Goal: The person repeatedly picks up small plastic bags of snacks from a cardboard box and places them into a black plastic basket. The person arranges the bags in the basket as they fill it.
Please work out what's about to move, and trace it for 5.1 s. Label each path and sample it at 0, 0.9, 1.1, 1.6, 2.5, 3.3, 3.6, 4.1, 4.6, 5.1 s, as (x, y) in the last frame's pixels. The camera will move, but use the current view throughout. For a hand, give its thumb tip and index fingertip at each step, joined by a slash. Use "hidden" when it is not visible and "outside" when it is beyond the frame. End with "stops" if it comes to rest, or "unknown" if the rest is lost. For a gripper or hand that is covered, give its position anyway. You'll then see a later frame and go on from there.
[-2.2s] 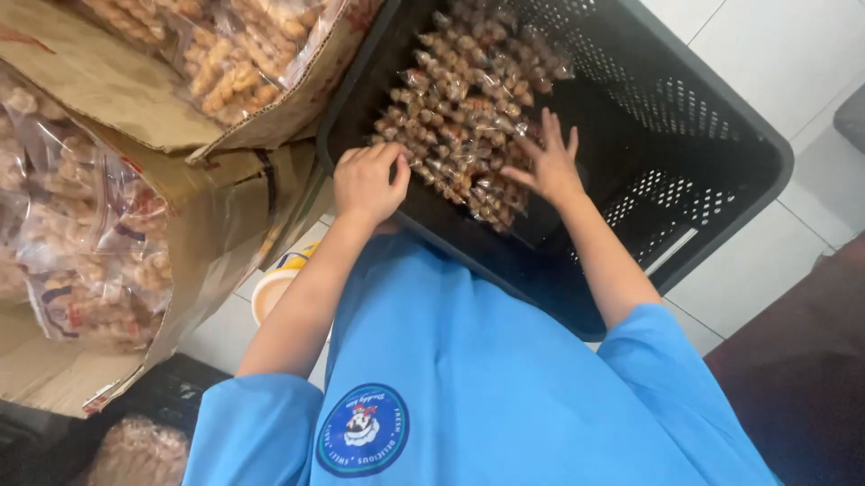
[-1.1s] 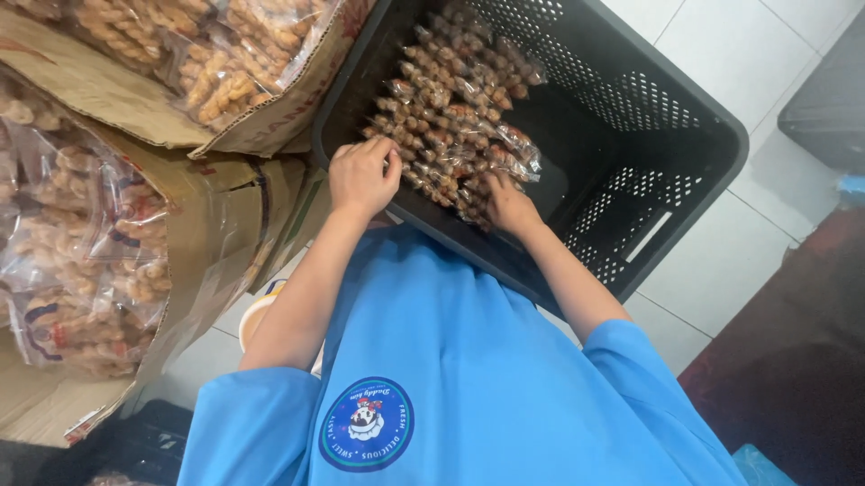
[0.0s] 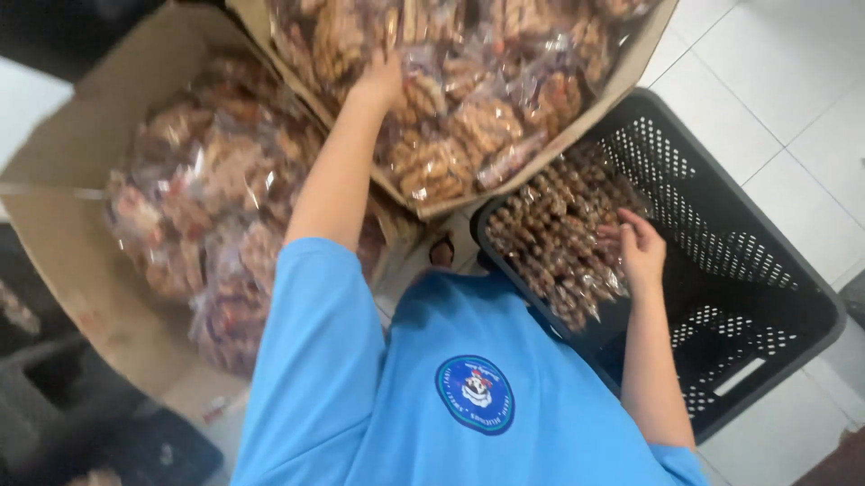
clear bag of twisted snacks: (416, 89) (511, 102) (520, 131) (553, 158) (606, 246) (597, 214) (600, 210) (589, 205) (598, 219) (606, 231)
left hand: (396, 105)/(393, 53) (489, 120)/(491, 82) (507, 132)/(498, 108) (537, 153)/(548, 96) (596, 279)/(615, 222) (595, 212)/(595, 191) (587, 233)/(588, 199) (571, 220)/(571, 191) (591, 218)/(600, 191) (589, 260)/(603, 201)
right hand: (625, 225)/(619, 211) (488, 99)/(507, 103) (548, 106)/(540, 110) (567, 174)/(571, 167) (580, 278)/(603, 247) (592, 230)/(609, 216) (595, 223)/(615, 215) (594, 220)/(617, 215) (583, 228)/(602, 219) (601, 245)/(628, 226)

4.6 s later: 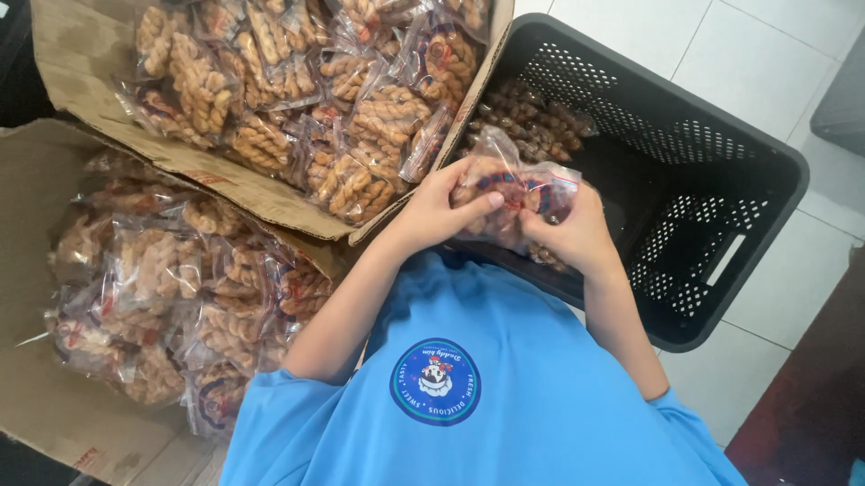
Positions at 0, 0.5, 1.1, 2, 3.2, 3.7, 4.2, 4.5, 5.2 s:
clear bag of twisted snacks: (514, 196) (525, 200) (497, 204) (523, 195) (591, 188) (586, 247) (673, 232) (614, 248) (576, 168)
clear bag of twisted snacks: (388, 115) (388, 115) (388, 115) (388, 115) (395, 120) (587, 218) (584, 230) (636, 236) (596, 164)
left hand: (504, 201)/(505, 169) (518, 244)/(512, 176) (507, 206)/(502, 178) (467, 169)/(455, 170) (367, 124)/(372, 120) (570, 242)/(564, 241) (587, 244)/(582, 191) (661, 250)/(620, 171) (508, 215)/(511, 191)
right hand: (506, 208)/(520, 192) (532, 213)/(551, 186) (608, 189)/(602, 140) (489, 206)/(517, 166) (593, 197)/(607, 171) (648, 283)/(603, 204) (720, 239)/(736, 222) (725, 240)/(666, 214) (601, 170)/(606, 137)

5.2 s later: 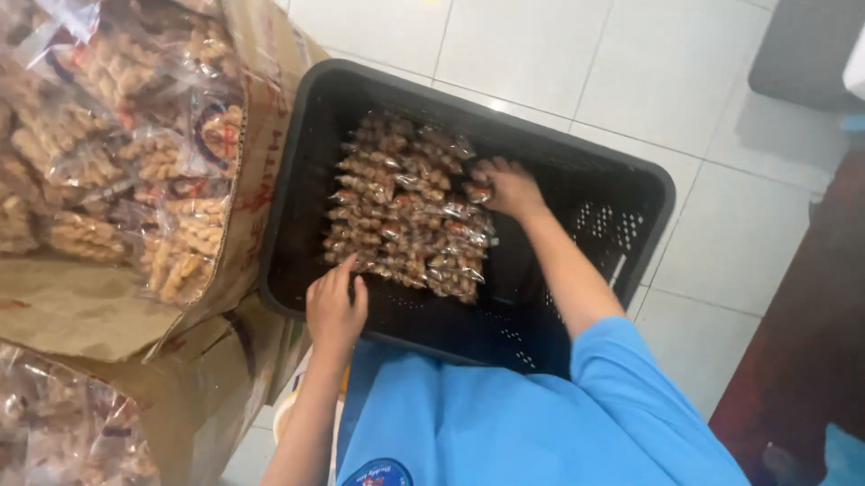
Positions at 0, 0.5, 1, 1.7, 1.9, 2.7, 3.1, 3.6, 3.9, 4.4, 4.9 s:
clear bag of twisted snacks: (97, 88) (97, 88) (97, 88) (154, 213) (158, 289) (361, 286) (352, 293) (388, 317) (411, 320) (461, 316) (478, 282)
clear bag of twisted snacks: hidden hidden hidden outside outside (82, 154) outside (331, 380) (371, 412) (438, 374) (472, 318)
left hand: (358, 280)/(356, 256) (360, 282)/(360, 264) (164, 206)/(163, 178) (56, 301)/(125, 225) (16, 190)/(42, 186) (73, 143)/(41, 138) outside/(37, 232) (281, 358)/(304, 305) (327, 340)/(343, 309) (408, 327)/(409, 322) (461, 299)/(452, 264)
right hand: (479, 201)/(478, 165) (447, 203)/(463, 170) (451, 215)/(477, 181) (123, 281)/(149, 222) (134, 331)/(82, 287) (337, 308)/(380, 270) (349, 341)/(341, 255) (359, 389)/(381, 304) (359, 404)/(401, 323) (436, 378)/(453, 335) (458, 346)/(557, 256)

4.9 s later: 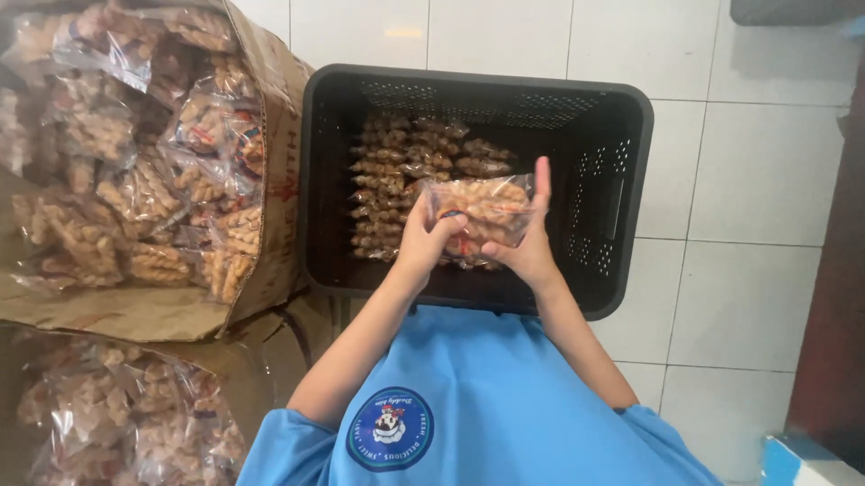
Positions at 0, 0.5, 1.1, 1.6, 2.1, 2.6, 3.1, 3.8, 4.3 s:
clear bag of twisted snacks: (487, 203) (463, 237) (506, 188) (443, 265) (478, 223) (559, 132) (526, 153) (494, 109) (498, 110)
clear bag of twisted snacks: (480, 216) (458, 251) (502, 203) (446, 280) (477, 240) (559, 146) (526, 167) (494, 124) (495, 121)
left hand: (470, 210)/(458, 189) (462, 239)/(437, 238) (495, 200)/(472, 176) (438, 297)/(430, 253) (466, 268)/(460, 209) (508, 167)/(513, 126) (488, 167)/(487, 152) (508, 172)/(492, 146) (491, 176)/(485, 162)
right hand: (475, 247)/(547, 157) (455, 261)/(471, 228) (471, 242)/(487, 200) (439, 308)/(459, 247) (473, 271)/(489, 212) (540, 157)/(569, 152) (510, 179)/(535, 177) (502, 146)/(508, 114) (488, 116)/(494, 113)

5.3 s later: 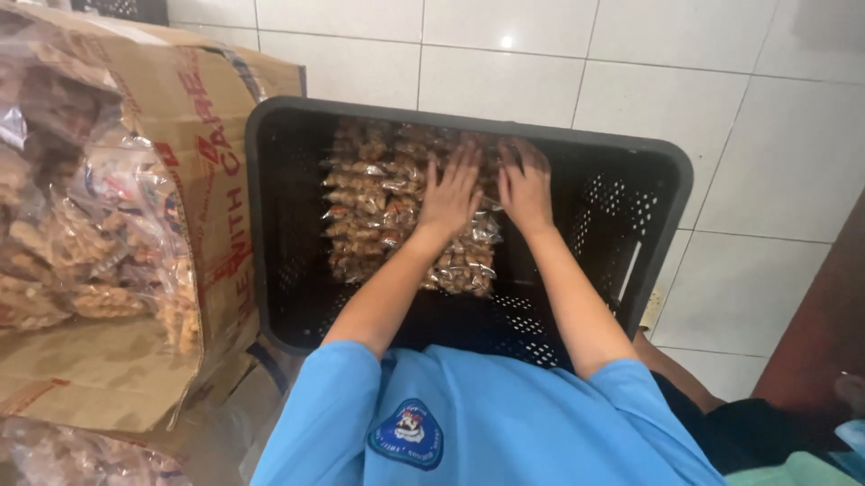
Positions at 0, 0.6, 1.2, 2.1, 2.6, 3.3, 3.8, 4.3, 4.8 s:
clear bag of twisted snacks: hidden hidden (138, 182) (282, 300) (326, 310) (342, 281) (324, 310) (327, 316) (344, 313)
clear bag of twisted snacks: hidden hidden hidden (91, 204) (80, 267) (92, 422) (139, 458) outside (149, 454)
left hand: (481, 192)/(479, 151) (466, 204)/(465, 176) (108, 260)/(57, 242) (13, 203)/(32, 180) (123, 264)/(93, 235) (189, 402)/(118, 385) (188, 473)/(87, 431) (56, 447)/outside outside/(180, 477)
right hand: (501, 169)/(500, 145) (466, 213)/(473, 175) (352, 242)/(355, 212) (166, 421)/(213, 342) (255, 395)/(277, 348) (262, 359)/(279, 318) (225, 419)/(244, 357) (215, 399)/(244, 365) (255, 369)/(239, 361)

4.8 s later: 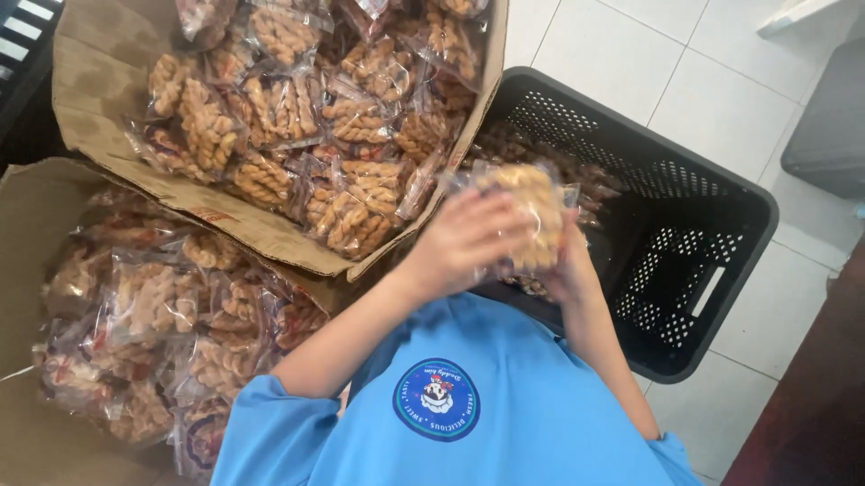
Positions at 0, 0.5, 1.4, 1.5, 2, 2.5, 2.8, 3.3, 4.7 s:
clear bag of twisted snacks: (554, 223) (536, 237) (559, 252) (559, 252) (558, 258) (567, 299) (641, 278) (702, 281) (566, 279)
clear bag of twisted snacks: (514, 216) (522, 225) (558, 242) (556, 241) (561, 246) (581, 278) (646, 243) (728, 269) (562, 272)
clear bag of twisted snacks: (358, 119) (358, 119) (370, 92) (371, 78) (410, 171) (515, 217) (609, 207) (704, 241) (548, 265)
left hand: (524, 271)/(537, 238) (524, 280)/(481, 182) (378, 66)/(339, 62) (382, 80)/(343, 62) (402, 205)/(407, 152) (514, 243)/(519, 224) (643, 140)/(598, 236) (696, 287)/(705, 231) (530, 261)/(527, 248)
right hand: (572, 198)/(528, 203) (544, 235)/(541, 207) (566, 266)/(562, 224) (569, 263)/(563, 218) (580, 263)/(566, 236) (581, 346)/(596, 199) (645, 318)/(636, 182) (683, 302)/(721, 228) (570, 301)/(567, 275)

